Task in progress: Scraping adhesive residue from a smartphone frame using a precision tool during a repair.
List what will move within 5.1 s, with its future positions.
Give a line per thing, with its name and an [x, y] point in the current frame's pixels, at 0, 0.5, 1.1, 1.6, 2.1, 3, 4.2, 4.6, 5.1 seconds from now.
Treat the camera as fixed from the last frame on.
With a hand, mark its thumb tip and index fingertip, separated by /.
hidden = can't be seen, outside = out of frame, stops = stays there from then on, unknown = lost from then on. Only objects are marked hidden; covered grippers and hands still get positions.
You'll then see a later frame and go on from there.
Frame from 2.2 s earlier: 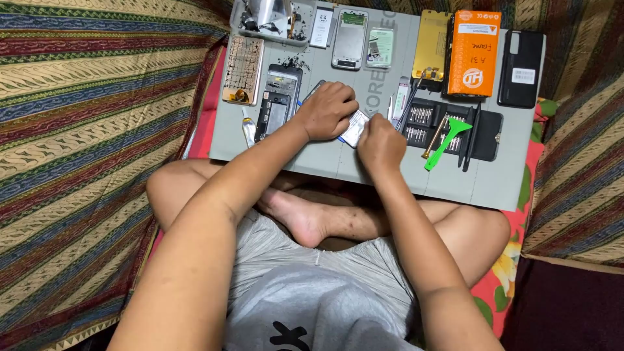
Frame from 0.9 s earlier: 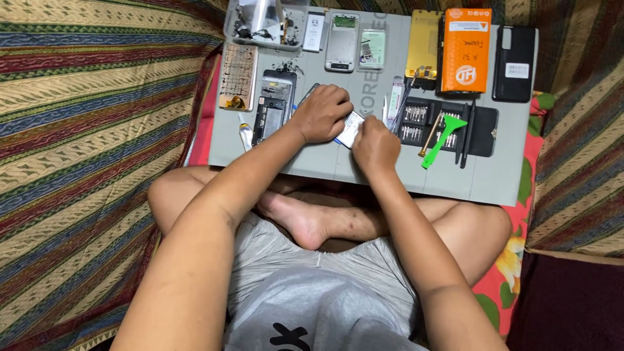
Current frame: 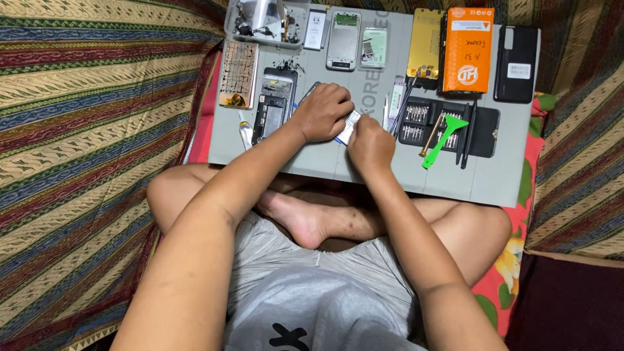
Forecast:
crumpled white tissue: hidden hidden hidden hidden hidden [351, 120] hidden [372, 118] [392, 99]
right hand: [359, 127]/[361, 131] [349, 132]/[354, 137] [358, 139]/[364, 143] [364, 126]/[368, 130] [360, 124]/[363, 128] [356, 127]/[359, 131] [362, 132]/[365, 134] [376, 124]/[376, 117] [392, 116]/[404, 96]

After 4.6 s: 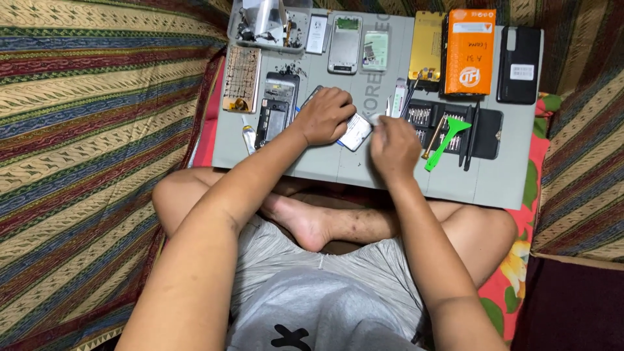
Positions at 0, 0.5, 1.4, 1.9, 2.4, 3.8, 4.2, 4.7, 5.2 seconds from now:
crumpled white tissue: [374, 120] [395, 101] stops
black precision scraper knife: [408, 101] [408, 101] [403, 105] [400, 115] [408, 122] [373, 130] [367, 149] [364, 153] [362, 155]
right hand: [378, 127]/[378, 120] [395, 118]/[406, 98] [395, 126]/[405, 105] [387, 128]/[399, 109] [399, 129]/[410, 114] [367, 131]/[367, 130] [357, 144]/[358, 145] [355, 149]/[356, 152] [352, 150]/[355, 153]

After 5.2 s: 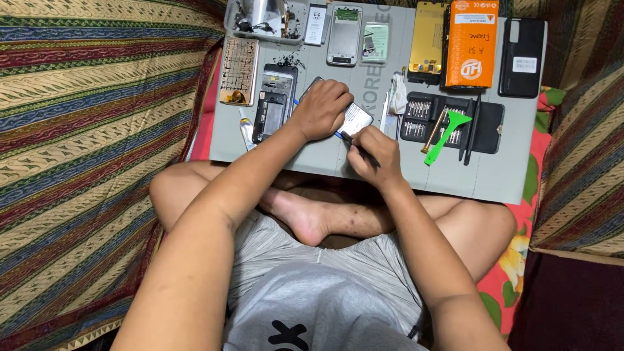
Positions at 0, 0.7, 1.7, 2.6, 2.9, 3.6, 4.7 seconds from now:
smartphone frame with shiny silver panel: [340, 111] [339, 110] [348, 102] stops
left hand: [343, 108]/[347, 102] [346, 106]/[346, 101] [350, 118]/[355, 89] stops
right hand: [353, 145]/[355, 149] [348, 146]/[349, 150] [361, 135]/[360, 138] stops

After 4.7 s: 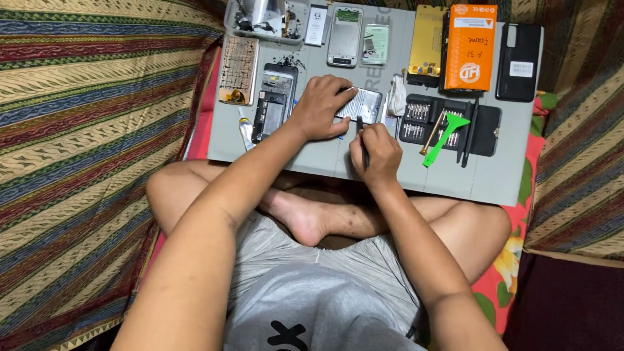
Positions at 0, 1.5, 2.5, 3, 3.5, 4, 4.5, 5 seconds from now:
black precision scraper knife: [363, 144] [363, 144] [366, 143] [365, 141] [365, 141] [363, 143] [363, 139] [374, 138]
right hand: [359, 134]/[359, 138] [360, 135]/[360, 138] [362, 134]/[361, 137] [363, 132]/[362, 136] [360, 132]/[360, 135] [360, 134]/[360, 138] [358, 130]/[359, 133] [367, 128]/[365, 125]

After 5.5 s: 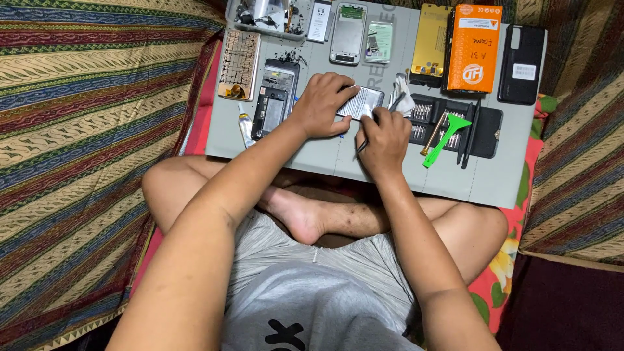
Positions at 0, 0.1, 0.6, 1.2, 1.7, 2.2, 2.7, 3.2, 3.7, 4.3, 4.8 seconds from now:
black precision scraper knife: [375, 130] [376, 133] [378, 136] [361, 143] [372, 140] [362, 139] [364, 143] [364, 141] [364, 137] [371, 132] [372, 135]
right hand: [363, 121]/[362, 119] [366, 121]/[367, 120] [369, 131]/[372, 109] [356, 136]/[352, 134] [361, 127]/[366, 130] [359, 126]/[362, 135] [360, 129]/[362, 138] [359, 126]/[362, 135] [358, 123]/[362, 133] [369, 122]/[367, 121] [366, 122]/[367, 117]

